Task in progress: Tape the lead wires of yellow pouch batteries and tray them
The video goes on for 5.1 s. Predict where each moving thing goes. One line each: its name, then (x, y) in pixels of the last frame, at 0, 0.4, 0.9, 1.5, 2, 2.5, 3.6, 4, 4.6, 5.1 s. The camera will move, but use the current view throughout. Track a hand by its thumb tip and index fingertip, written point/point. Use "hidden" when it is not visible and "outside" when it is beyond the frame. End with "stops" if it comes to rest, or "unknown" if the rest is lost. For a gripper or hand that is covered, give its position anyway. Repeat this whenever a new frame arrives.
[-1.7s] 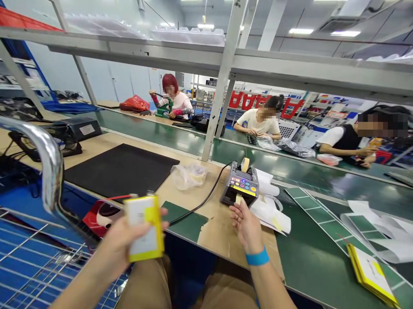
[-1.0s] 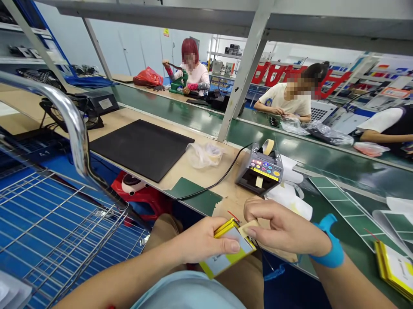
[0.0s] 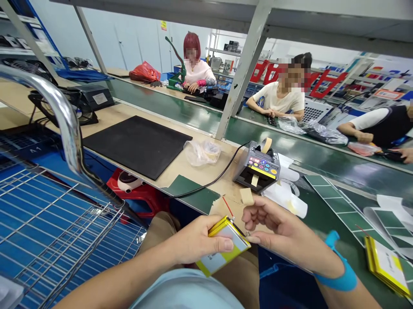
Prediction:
yellow and silver pouch battery: (223, 246) (227, 251) (229, 253) (233, 244) (227, 219) (227, 220) (231, 232) stops
beige tape strip: (247, 197) (249, 233) (246, 230) (246, 230) (243, 207) (244, 217) (252, 234) (252, 235) (253, 250) (257, 239)
left hand: (238, 248)/(236, 240) (243, 256)/(236, 248) (244, 259)/(236, 249) (243, 258)/(230, 249) (240, 231)/(239, 215) (239, 232)/(238, 219) (242, 241)/(238, 230) (244, 245)/(238, 233) (239, 240)/(242, 226) (245, 248)/(241, 228)
right hand: (251, 232)/(244, 207) (248, 234)/(266, 236) (244, 230)/(264, 234) (244, 235)/(260, 235) (240, 219)/(239, 215) (243, 220)/(244, 192) (246, 240)/(241, 220) (245, 239)/(242, 234) (264, 247)/(254, 249) (265, 229)/(257, 223)

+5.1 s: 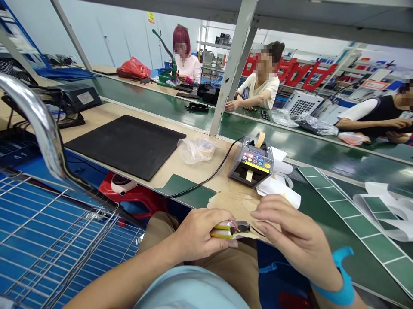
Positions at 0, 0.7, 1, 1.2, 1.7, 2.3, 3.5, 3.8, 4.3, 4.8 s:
yellow and silver pouch battery: (227, 230) (228, 238) (230, 235) (227, 231) (229, 233) (224, 220) (225, 244) (228, 243) (227, 230) (224, 228)
beige tape strip: (250, 235) (246, 241) (241, 231) (240, 230) (241, 228) (236, 209) (239, 236) (240, 244) (236, 228) (228, 219)
left hand: (240, 244)/(236, 225) (241, 259)/(238, 238) (237, 251)/(234, 235) (238, 249)/(234, 235) (243, 248)/(238, 233) (238, 231)/(235, 218) (238, 257)/(235, 239) (241, 269)/(240, 247) (237, 247)/(234, 233) (238, 240)/(233, 231)
right hand: (259, 224)/(250, 220) (245, 234)/(243, 245) (253, 224)/(241, 218) (239, 234)/(237, 228) (243, 226)/(242, 234) (244, 223)/(235, 213) (235, 244)/(226, 239) (238, 249)/(233, 245) (247, 230)/(235, 226) (244, 244)/(230, 224)

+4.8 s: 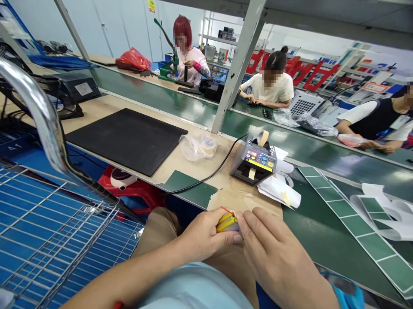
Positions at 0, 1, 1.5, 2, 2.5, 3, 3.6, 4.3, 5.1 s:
yellow and silver pouch battery: (228, 224) (225, 230) (222, 221) (208, 220) (216, 225) (219, 228) (221, 231) (226, 213) (225, 207)
beige tape strip: (233, 215) (236, 229) (218, 201) (213, 197) (221, 200) (226, 207) (229, 212) (227, 206) (222, 199)
beige tape strip: (252, 173) (252, 173) (252, 173) (252, 180) (241, 184) (250, 226) (248, 225) (252, 205) (245, 204)
left hand: (243, 237)/(236, 228) (241, 250)/(236, 228) (231, 221)/(228, 212) (222, 214)/(216, 211) (229, 224)/(226, 218) (234, 230)/(231, 225) (235, 235)/(231, 228) (235, 224)/(231, 214) (231, 214)/(229, 203)
right hand: (250, 241)/(236, 221) (241, 238)/(235, 217) (268, 183)/(259, 192) (253, 180)/(256, 185) (249, 214)/(240, 189) (251, 223)/(263, 231) (251, 225)/(259, 228) (244, 217)/(243, 215) (254, 217)/(251, 212)

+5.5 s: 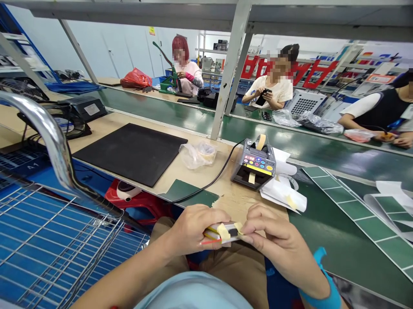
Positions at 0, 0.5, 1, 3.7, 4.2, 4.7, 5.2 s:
yellow and silver pouch battery: hidden hidden hidden outside outside (92, 289) (214, 243)
beige tape strip: (223, 232) (224, 236) (223, 214) hidden hidden hidden hidden
beige tape strip: (252, 178) (252, 178) (252, 178) (252, 178) (252, 178) (253, 180) (247, 199)
left hand: (231, 247)/(231, 224) (234, 251)/(235, 227) (233, 239)/(230, 227) outside unknown
right hand: (244, 234)/(242, 238) (244, 237)/(245, 234) (252, 241)/(241, 230) unknown

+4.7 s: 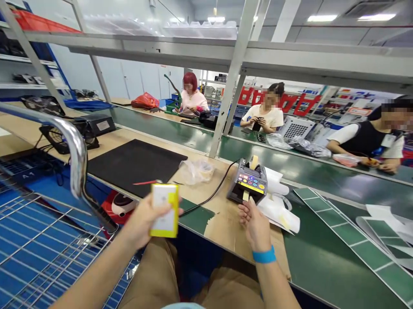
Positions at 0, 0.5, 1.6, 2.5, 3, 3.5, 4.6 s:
yellow and silver pouch battery: (87, 299) (208, 255) (214, 262) (219, 268) (221, 244) (221, 242) (218, 244)
beige tape strip: (246, 197) (243, 209) (246, 245) (234, 242) (235, 235) (238, 236) (229, 236)
right hand: (249, 196)/(242, 202) (240, 220)/(250, 223) (245, 237)/(255, 244) (232, 242)/(244, 236) (229, 238)/(225, 230) (231, 237)/(231, 239) (234, 243)/(230, 241)

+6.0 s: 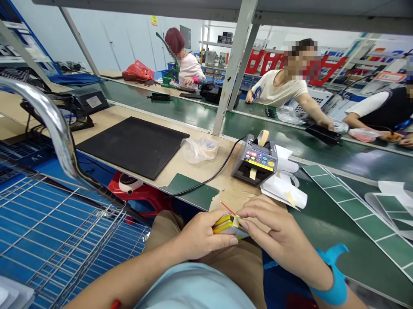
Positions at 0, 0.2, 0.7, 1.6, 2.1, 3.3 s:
yellow and silver pouch battery: (230, 227) (228, 226) (221, 231) (213, 219) (215, 229) (220, 212)
beige tape strip: (236, 221) (233, 219) (225, 214) (216, 203) (224, 211) (223, 206)
beige tape strip: (253, 173) (253, 173) (253, 173) (256, 175) (248, 228) (242, 206)
left hand: (238, 241)/(236, 228) (238, 240)/(235, 228) (234, 238)/(228, 229) (221, 222)/(218, 212) (226, 236)/(229, 222) (225, 224)/(224, 213)
right hand: (245, 221)/(238, 222) (243, 220)/(235, 218) (238, 234)/(224, 218) (257, 175)/(257, 183) (249, 228)/(262, 231) (253, 213)/(254, 182)

